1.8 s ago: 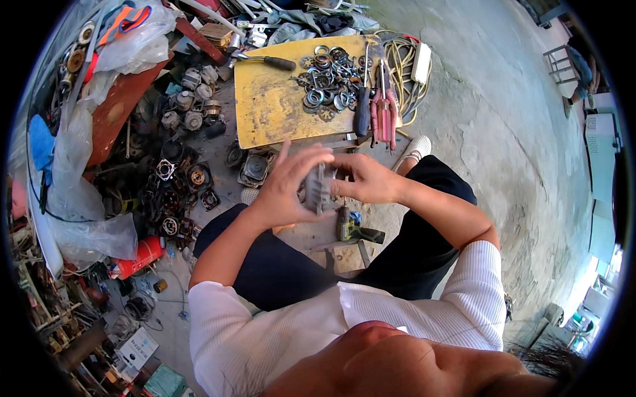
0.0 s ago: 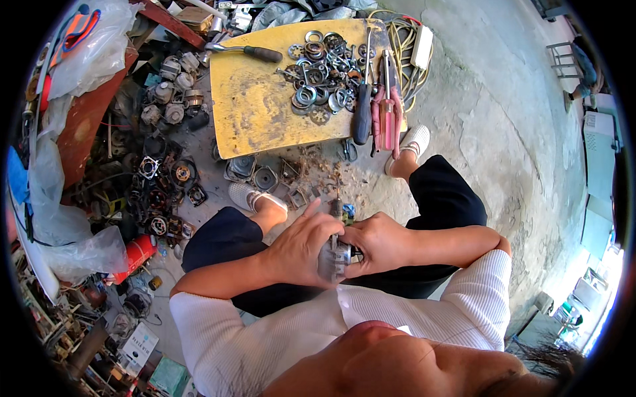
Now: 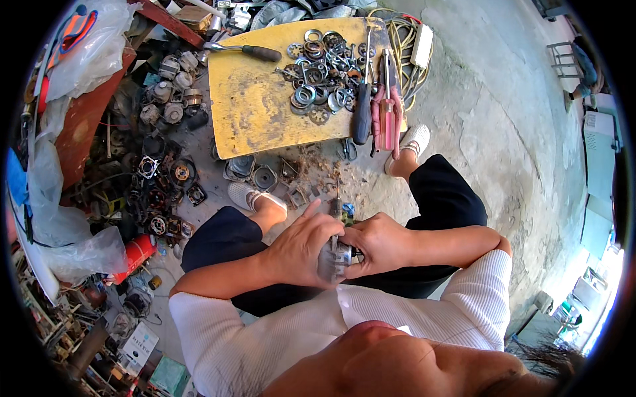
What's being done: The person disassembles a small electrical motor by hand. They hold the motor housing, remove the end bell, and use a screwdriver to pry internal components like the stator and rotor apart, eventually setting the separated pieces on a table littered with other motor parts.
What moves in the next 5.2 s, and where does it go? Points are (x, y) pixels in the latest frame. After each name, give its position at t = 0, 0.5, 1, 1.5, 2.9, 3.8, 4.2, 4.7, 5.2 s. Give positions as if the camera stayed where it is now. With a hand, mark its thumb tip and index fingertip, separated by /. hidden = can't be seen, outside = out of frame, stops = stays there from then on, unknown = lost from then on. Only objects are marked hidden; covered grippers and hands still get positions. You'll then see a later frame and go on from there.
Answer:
gray metal motor end bell: (331, 258) (315, 215) (317, 205) (318, 163) hidden (249, 150) (263, 134) (242, 153) (250, 156)
cylindrical motor rotor with shaft: (346, 254) (374, 188) (340, 169) (108, 91) hidden hidden hidden hidden hidden
long screwdriver with dark handle: (365, 89) (365, 89) (365, 89) (365, 89) (365, 89) (381, 76) (374, 183) (328, 238) (321, 242)
left hand: (337, 276)/(341, 229) (321, 238)/(316, 186) (311, 227)/(313, 179) (319, 211)/(318, 151) (324, 189)/(320, 128) (208, 144)/(263, 112) (202, 110)/(270, 99) (192, 124)/(250, 105) (209, 128)/(261, 107)
right hand: (345, 270)/(349, 245) (363, 208)/(363, 179) (335, 188)/(338, 156) (127, 126)/(104, 68) (130, 39)/(116, 15) (377, 81)/(398, 88) (390, 190)/(382, 180) (354, 252)/(355, 217) (357, 254)/(351, 216)

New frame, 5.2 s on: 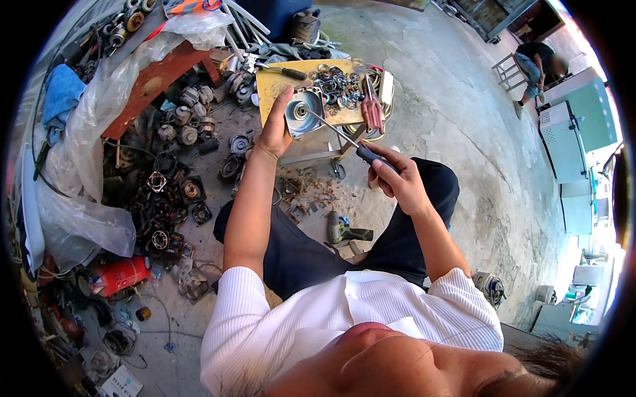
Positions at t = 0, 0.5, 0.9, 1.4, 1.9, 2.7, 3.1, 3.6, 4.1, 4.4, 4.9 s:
gray metal motor end bell: (303, 112) (306, 111) (290, 107) (294, 103) (294, 102) (303, 104) (299, 104) (292, 100) stops
long screwdriver with dark handle: (355, 146) (353, 146) (333, 144) (330, 141) (327, 143) (341, 143) (331, 143) (342, 126) (344, 132) (342, 133) (340, 135)
left hand: (288, 86)/(312, 87) (295, 89)/(311, 85) (280, 88)/(297, 85) (284, 82)/(303, 83) (282, 82)/(301, 82) (285, 84)/(311, 87) (281, 86)/(306, 85) (248, 90)/(294, 80) (260, 79)/(299, 76) (265, 78)/(301, 77) (267, 77)/(303, 77)
right hand: (375, 162)/(365, 147) (372, 161)/(363, 146) (352, 163)/(345, 142) (344, 163)/(340, 137) (335, 160)/(333, 139) (347, 158)/(344, 139) (340, 161)/(338, 142) (349, 142)/(345, 127) (359, 152)/(352, 131) (354, 154)/(347, 132) (353, 155)/(344, 134)

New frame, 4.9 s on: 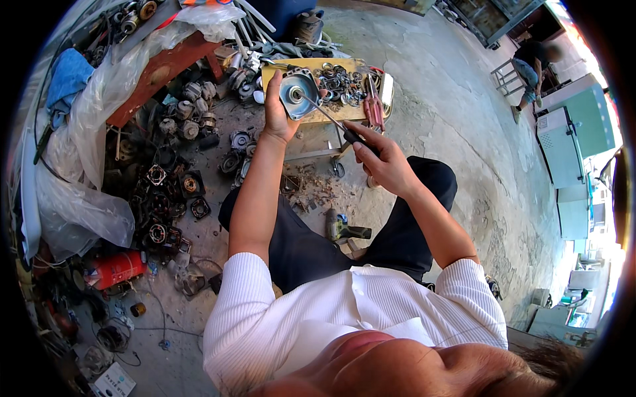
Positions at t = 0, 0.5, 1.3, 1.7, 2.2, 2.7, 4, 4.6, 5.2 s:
gray metal motor end bell: (298, 94) (299, 97) (298, 100) (298, 98) (299, 97) (294, 97) (302, 101) (293, 101) (321, 96)
long screwdriver with dark handle: (343, 129) (341, 130) (335, 134) (320, 140) (316, 140) (345, 134) (328, 134) (361, 103) (365, 101)
left hand: (274, 71)/(309, 72) (283, 73)/(310, 73) (286, 78)/(301, 80) (282, 79)/(298, 81) (282, 80)/(298, 80) (271, 76)/(307, 75) (286, 85)/(315, 87) (272, 83)/(298, 85) (307, 76)/(335, 84)
right hand: (356, 148)/(348, 127) (357, 151)/(347, 128) (340, 149)/(334, 129) (325, 159)/(324, 140) (318, 159)/(320, 138) (357, 151)/(347, 135) (335, 150)/(333, 132) (366, 112)/(362, 100) (371, 107)/(367, 98)

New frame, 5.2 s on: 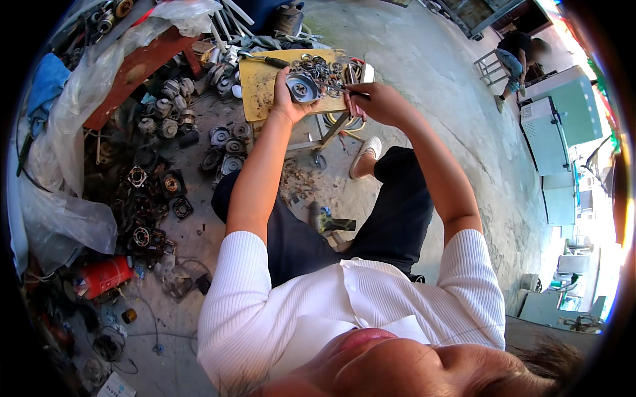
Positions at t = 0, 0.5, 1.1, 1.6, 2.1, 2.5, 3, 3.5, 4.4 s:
long screwdriver with dark handle: (347, 91) (354, 108) (345, 113) (340, 116) (350, 109) (349, 105) (359, 105) (340, 117) (336, 105)
left hand: (287, 68)/(316, 76) (287, 62)/(319, 67) (286, 64)/(316, 68) (279, 64)/(312, 68) (272, 68)/(299, 70) (283, 68)/(312, 75) (284, 66)/(312, 72) (284, 63)/(310, 69) (278, 60)/(303, 67)
right hand: (353, 97)/(349, 89) (365, 121)/(359, 104) (356, 128)/(351, 112) (352, 125)/(341, 113) (356, 117)/(349, 106) (351, 112)/(347, 102) (364, 116)/(359, 107) (351, 129)/(346, 116) (342, 111)/(335, 102)

